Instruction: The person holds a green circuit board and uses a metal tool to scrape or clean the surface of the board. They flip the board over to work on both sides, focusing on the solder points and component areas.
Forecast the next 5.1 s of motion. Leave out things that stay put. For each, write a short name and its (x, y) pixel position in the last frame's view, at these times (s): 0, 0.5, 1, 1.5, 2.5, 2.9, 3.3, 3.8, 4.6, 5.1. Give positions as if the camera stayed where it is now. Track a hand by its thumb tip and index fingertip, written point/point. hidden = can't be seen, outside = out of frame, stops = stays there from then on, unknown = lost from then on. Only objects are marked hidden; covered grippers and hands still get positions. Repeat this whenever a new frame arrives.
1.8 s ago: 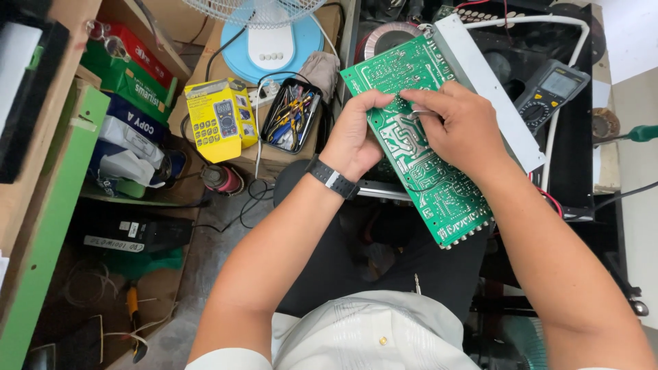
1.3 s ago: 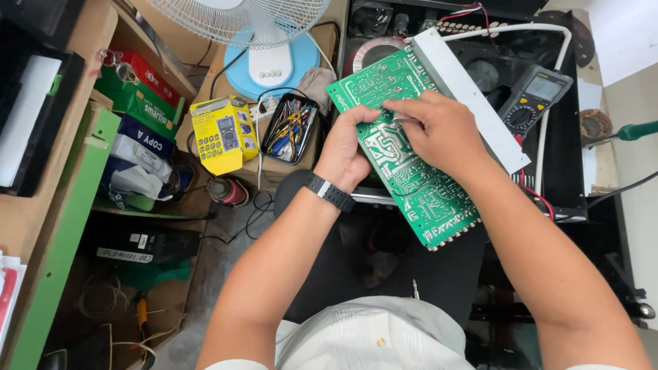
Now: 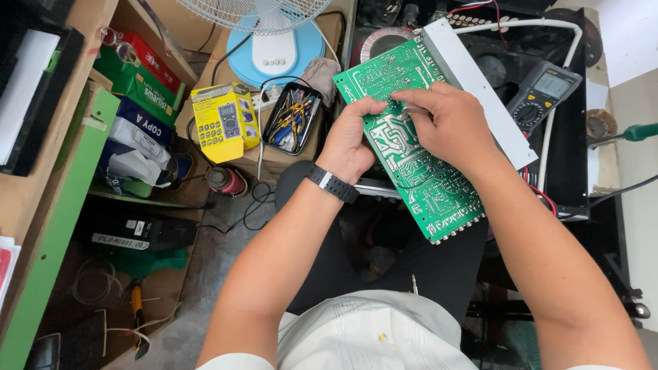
green circuit board with aluminium heatsink: (434, 134) (435, 133) (434, 132) (433, 132) (432, 132) (433, 132) (433, 128) (420, 132) stops
metal tweezers: (416, 111) (416, 112) (415, 106) (414, 112) (415, 110) (417, 108) (544, 65) (507, 150) (483, 115) (483, 115)
left hand: (386, 110)/(382, 100) (386, 109)/(383, 99) (387, 108)/(383, 97) (386, 108)/(383, 99) (386, 106)/(382, 97) (386, 105)/(383, 96) (385, 103)/(389, 87) (391, 104)/(389, 90) stops
right hand: (414, 102)/(395, 96) (412, 102)/(394, 96) (413, 102)/(397, 87) (412, 103)/(393, 95) (412, 102)/(394, 93) (416, 102)/(397, 86) (543, 73)/(525, 63) (513, 153)/(508, 144) (505, 132)/(498, 127) (492, 132)/(490, 135)

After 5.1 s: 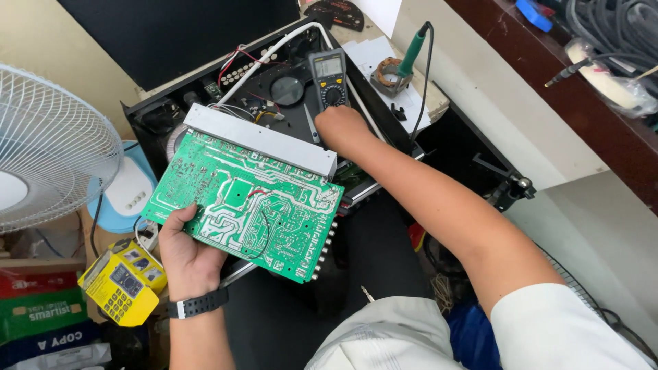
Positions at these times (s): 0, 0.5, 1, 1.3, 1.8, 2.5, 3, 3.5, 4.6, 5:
green circuit board with aluminium heatsink: (248, 193) (249, 191) (255, 186) (256, 184) (255, 184) (255, 184) (255, 184) (254, 185) (265, 179) (270, 176)
small thin metal wire piece: hidden (295, 123) (212, 148) (203, 174) (212, 166) (213, 166) (212, 171) (205, 185) (212, 186) (212, 186)
left hand: (197, 197)/(199, 186) (198, 204)/(197, 177) (201, 196)/(197, 187) (203, 196)/(199, 184) (204, 195)/(197, 192) (205, 195)/(197, 192) (204, 195)/(196, 193) (205, 196)/(195, 199) (212, 190)/(211, 180) (217, 189)/(215, 180)
right hand: (330, 130)/(331, 133) (295, 121)/(284, 115) (220, 161)/(211, 154) (213, 172)/(200, 171) (223, 163)/(212, 165) (223, 161)/(213, 163) (221, 165)/(210, 169) (212, 182)/(199, 188) (223, 183)/(207, 180) (220, 184)/(204, 177)

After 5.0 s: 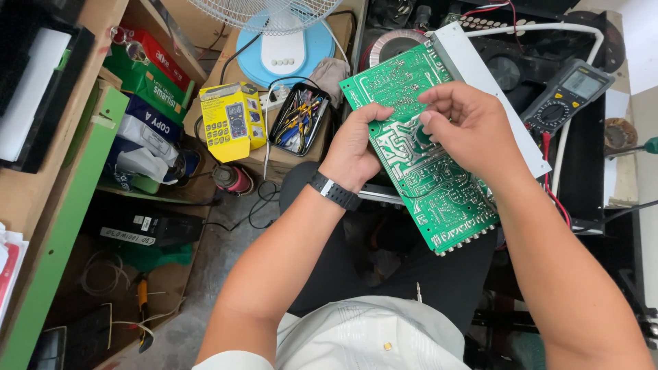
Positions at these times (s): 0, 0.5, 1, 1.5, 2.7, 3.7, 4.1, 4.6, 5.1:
small thin metal wire piece: (422, 112) (409, 117) (401, 122) (401, 122) hidden hidden hidden (444, 139) hidden
left hand: (393, 115)/(389, 104) (396, 123)/(392, 110) (398, 127)/(394, 112) (396, 127)/(393, 112) (384, 114)/(385, 105) (379, 114)/(384, 104) (386, 112)/(389, 99) stops
right hand: (429, 116)/(423, 99) (416, 122)/(414, 112) (410, 124)/(410, 121) (412, 121)/(408, 115) (399, 127)/(405, 122) (395, 146)/(395, 142) (420, 135)/(407, 117) (448, 132)/(446, 132) (441, 112)/(422, 113)

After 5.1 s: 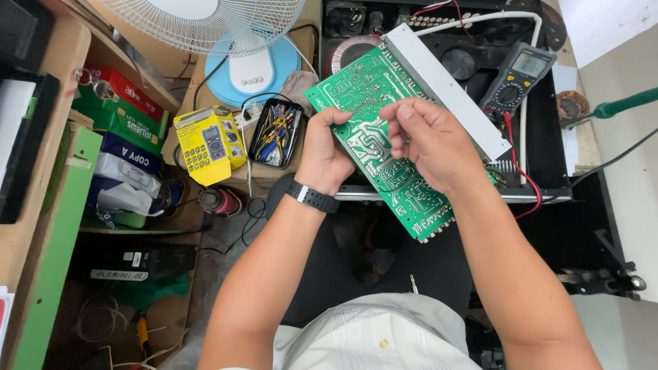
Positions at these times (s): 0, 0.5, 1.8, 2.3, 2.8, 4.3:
small thin metal wire piece: hidden hidden (378, 120) (366, 126) (372, 123) hidden
left hand: (354, 115)/(357, 102) (355, 114)/(358, 100) (357, 123)/(355, 109) (364, 126)/(359, 114) stops
right hand: (400, 110)/(383, 113) (399, 105)/(394, 112) (379, 124)/(374, 115) (373, 134)/(370, 122) (379, 129)/(371, 118) (391, 116)/(362, 105)

